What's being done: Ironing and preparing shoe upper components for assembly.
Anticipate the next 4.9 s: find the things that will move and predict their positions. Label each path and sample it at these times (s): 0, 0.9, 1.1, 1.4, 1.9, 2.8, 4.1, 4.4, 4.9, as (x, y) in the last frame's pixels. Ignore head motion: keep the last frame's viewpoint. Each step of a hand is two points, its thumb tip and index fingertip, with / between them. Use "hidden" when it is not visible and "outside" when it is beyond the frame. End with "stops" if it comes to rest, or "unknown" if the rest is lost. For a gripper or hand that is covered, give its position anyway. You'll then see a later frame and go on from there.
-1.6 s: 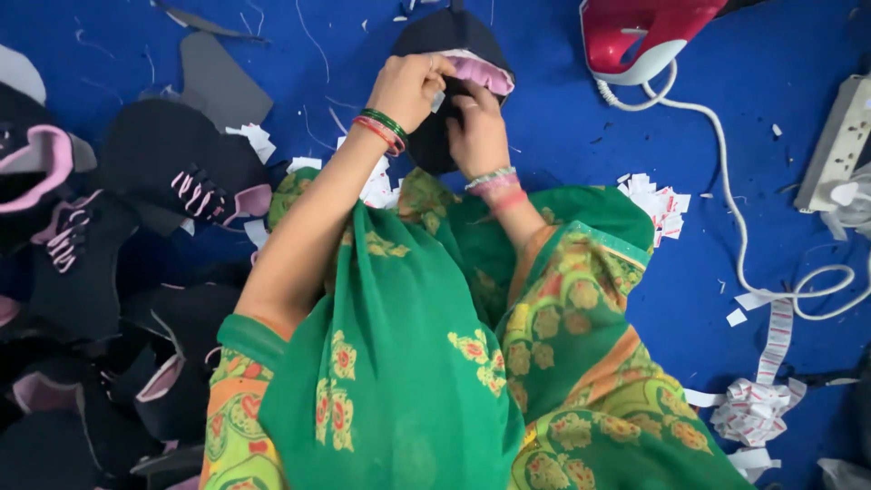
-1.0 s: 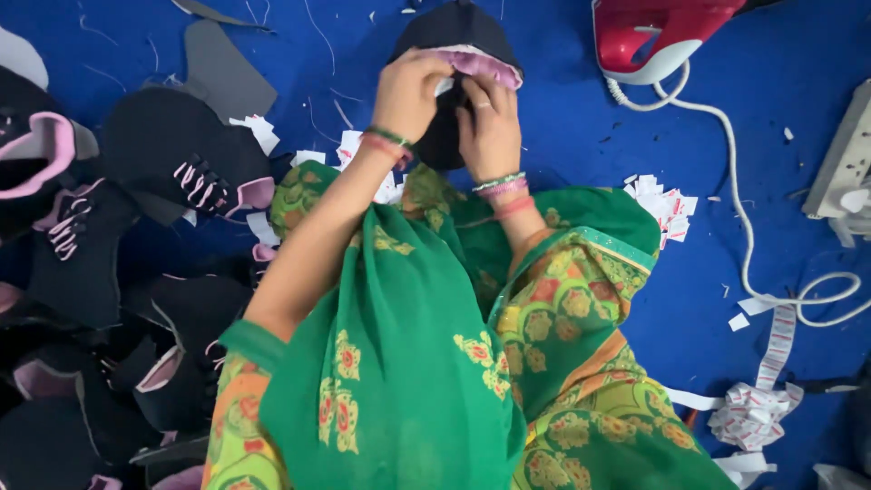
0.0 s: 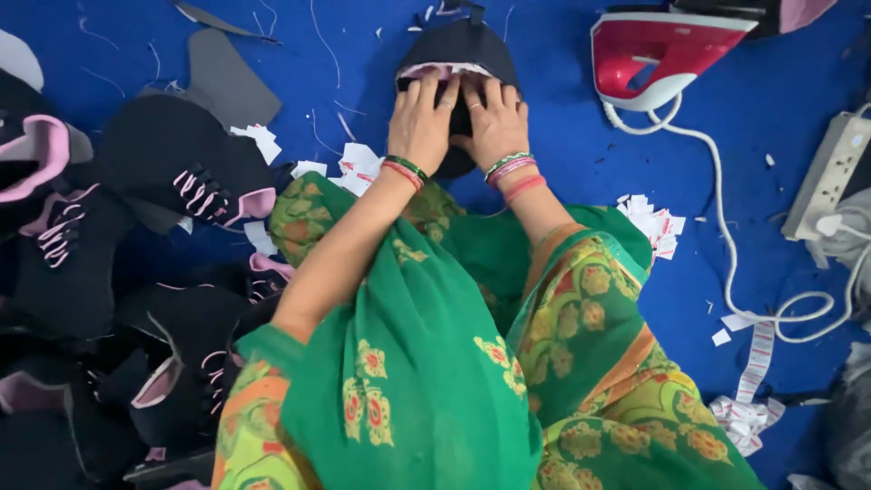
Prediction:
red and white electric iron: (660, 57) (660, 57) (660, 57) (660, 57) (587, 97) (503, 124) (479, 107) (495, 137) (482, 120)
left hand: (445, 107)/(454, 73) (438, 116)/(442, 87) (444, 100)/(448, 75) (442, 98)/(446, 68) (443, 97)/(447, 69) (437, 99)/(440, 65) (420, 101)/(422, 59) stops
right hand: (457, 141)/(466, 73) (451, 145)/(458, 86) (465, 122)/(472, 79) (602, 127)/(632, 133) (579, 99)/(618, 52) (483, 104)/(504, 62) (458, 77)/(477, 34) (478, 111)/(494, 80) (472, 86)/(486, 40)

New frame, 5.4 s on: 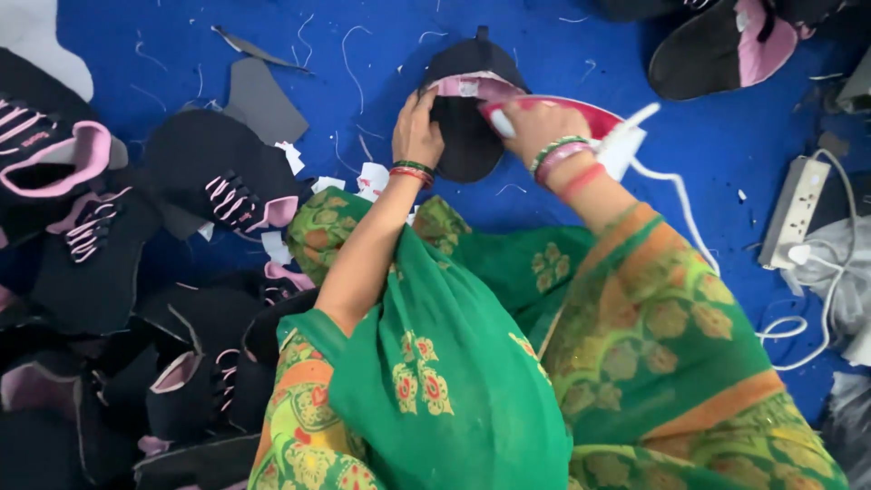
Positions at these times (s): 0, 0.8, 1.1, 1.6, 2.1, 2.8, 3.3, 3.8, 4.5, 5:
red and white electric iron: (561, 129) (642, 82) (620, 100) (655, 122) stops
navy shoe upper with pink lining: (471, 106) (485, 82) outside hidden hidden hidden hidden hidden hidden hidden
navy shoe upper with pink lining: (218, 174) (218, 174) (218, 174) (230, 171) (465, 103) (473, 130) (477, 126) (477, 126) (473, 134) (475, 126)
left hand: (431, 123)/(433, 85) (447, 95)/(445, 78) outside (201, 82)/(155, 75) (444, 155)/(463, 153) (437, 135)/(457, 117) (452, 34)/(456, 10) unknown
right hand: (506, 138)/(510, 111) (618, 106)/(643, 99) (590, 139)/(617, 131) (540, 176)/(543, 168) (519, 178)/(512, 179) (481, 188)/(479, 121) (483, 190)/(475, 128) (473, 187)/(474, 124) (471, 192)/(473, 128) (478, 193)/(478, 128)

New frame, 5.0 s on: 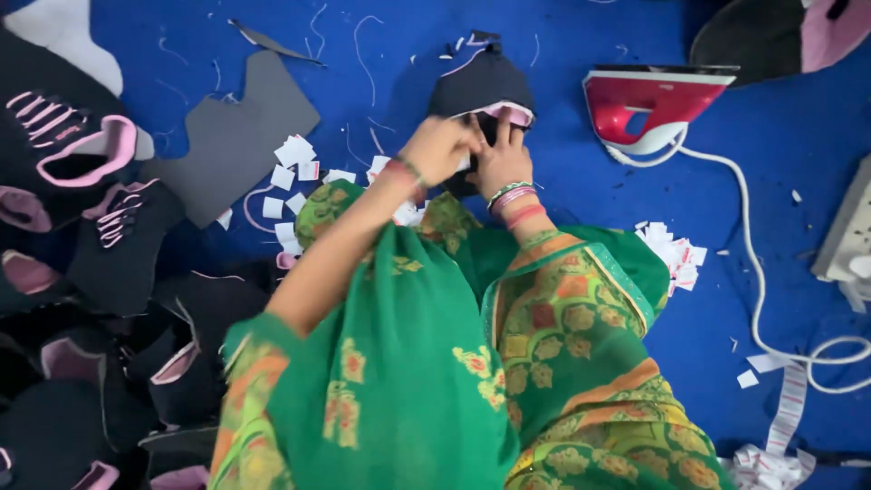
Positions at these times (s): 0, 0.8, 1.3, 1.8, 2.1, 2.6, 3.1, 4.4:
red and white electric iron: (649, 106) (649, 106) (649, 106) (649, 106) (649, 106) (649, 106) (649, 106) (537, 156)
small white label: (463, 161) (481, 92) (491, 99) (485, 100) (482, 101) hidden hidden hidden
left hand: (459, 143)/(474, 141) (479, 83)/(493, 72) (487, 81)/(498, 76) (489, 83)/(497, 78) (473, 104)/(484, 86) (466, 127)/(470, 102) (463, 132)/(464, 103) (461, 124)/(460, 102)
right hand: (473, 183)/(471, 116) (482, 182)/(480, 107) (475, 181)/(496, 106) (475, 182)/(498, 98) (479, 182)/(490, 103) (476, 180)/(489, 103) (473, 182)/(484, 103) (521, 151)/(544, 98)

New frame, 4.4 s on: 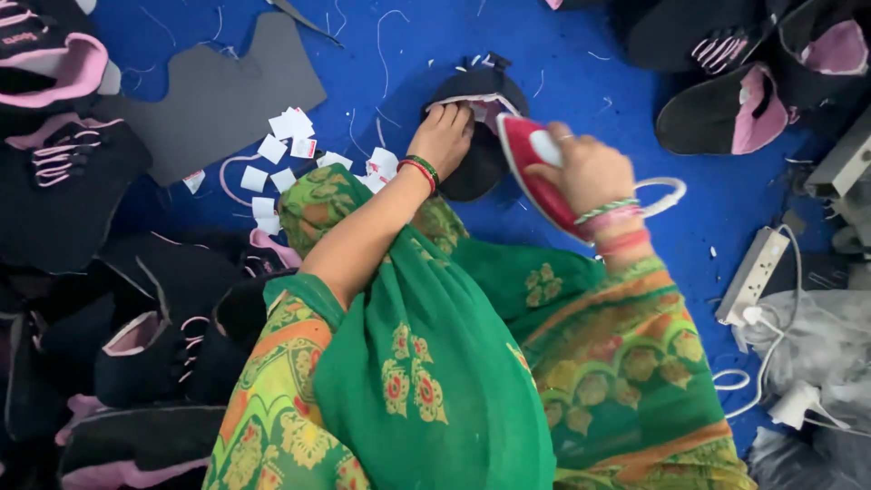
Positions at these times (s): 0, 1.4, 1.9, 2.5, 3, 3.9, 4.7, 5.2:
red and white electric iron: (547, 174) (520, 154) (527, 155) (514, 142) (517, 143) (640, 103) (654, 130) (654, 130)
navy shoe upper with pink lining: (44, 48) (44, 48) (44, 48) (44, 48) (44, 48) (44, 48) (44, 48) (22, 48)
left hand: (462, 135)/(464, 114) (455, 140)/(461, 124) (453, 142)/(464, 131) (451, 142)/(461, 136) (454, 144)/(465, 130) (476, 134)/(483, 100) unknown
right hand: (528, 168)/(557, 124) (487, 137)/(506, 107) (502, 156)/(519, 121) (480, 131)/(500, 103) (487, 132)/(515, 113) (632, 106)/(671, 97) (583, 184)/(601, 178) (563, 188)/(563, 183)

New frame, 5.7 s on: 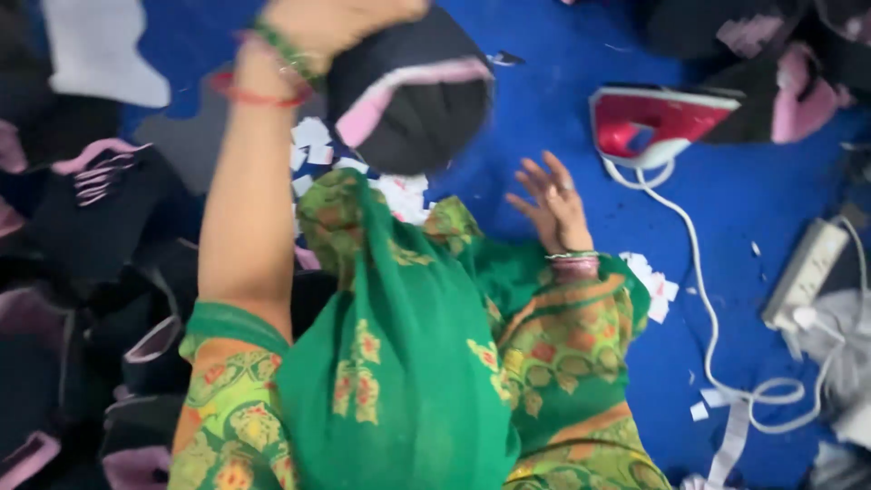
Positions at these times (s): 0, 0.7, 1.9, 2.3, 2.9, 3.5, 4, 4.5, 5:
navy shoe upper with pink lining: (411, 93) (513, 142) (581, 153) (556, 162) (513, 124) (505, 145) (500, 148) (506, 136) (512, 138)
small white label: hidden hidden hidden hidden hidden hidden hidden (486, 133) (519, 118)
left hand: (450, 20)/(455, 26) (460, 120)/(474, 108) (498, 149)/(526, 113) (484, 164)/(513, 124) (445, 101)/(464, 72) (371, 61)/(381, 39) (325, 154)/(310, 147) (479, 128)/(485, 122) (519, 108)/(522, 105)
right hand: (552, 190)/(544, 157) (512, 186)/(514, 189) (652, 180)/(650, 135) (606, 187)/(615, 152) (640, 148)/(590, 113) (528, 204)/(508, 193) (514, 194)/(528, 162) (513, 179)/(530, 147) (488, 185)/(517, 132)

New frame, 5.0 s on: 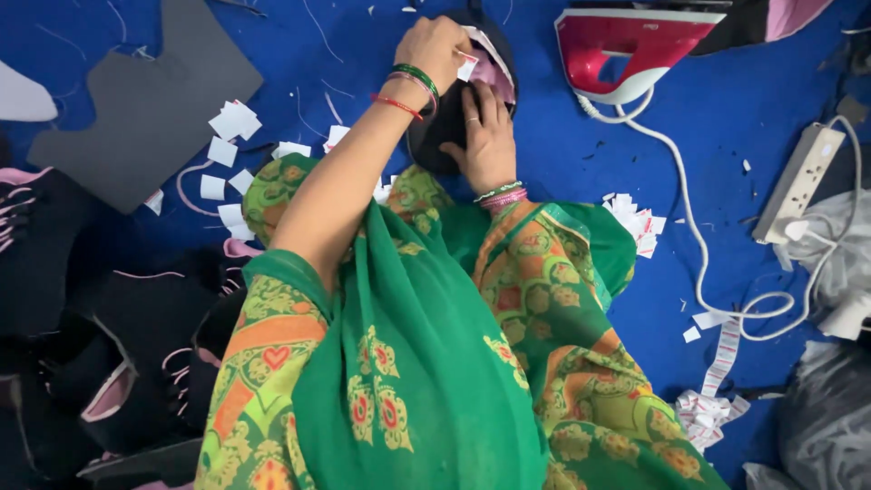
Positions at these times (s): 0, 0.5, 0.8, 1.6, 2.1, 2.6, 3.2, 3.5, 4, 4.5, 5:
red and white electric iron: (626, 52) (626, 52) (626, 52) (595, 72) (499, 107) (520, 119) (486, 97) (522, 123) (512, 107) (470, 94) (517, 113)
navy shoe upper with pink lining: (463, 93) (463, 88) (461, 88) (462, 78) (453, 77) (456, 73) (458, 62) (459, 79) (461, 69) (449, 71) (452, 74)
small white label: (467, 67) (465, 69) (463, 70) (446, 57) stops
left hand: (465, 54)/(468, 50) (446, 84)/(461, 57) (446, 110)/(455, 75) (443, 95)/(454, 69) (434, 102)/(442, 65) (430, 97)/(439, 70) (432, 107)/(421, 50) (431, 115)/(423, 57) (425, 115)/(420, 62) (427, 116)/(416, 59) (415, 117)/(428, 59)
right hand: (444, 151)/(466, 86) (446, 150)/(469, 75) (450, 147)/(468, 78) (611, 70)/(645, 37) (465, 99)/(494, 51) (494, 110)/(525, 68) (467, 77)/(491, 39) (488, 108)/(511, 66) (489, 84)/(517, 54) (456, 67)/(481, 26) (489, 120)/(505, 72)

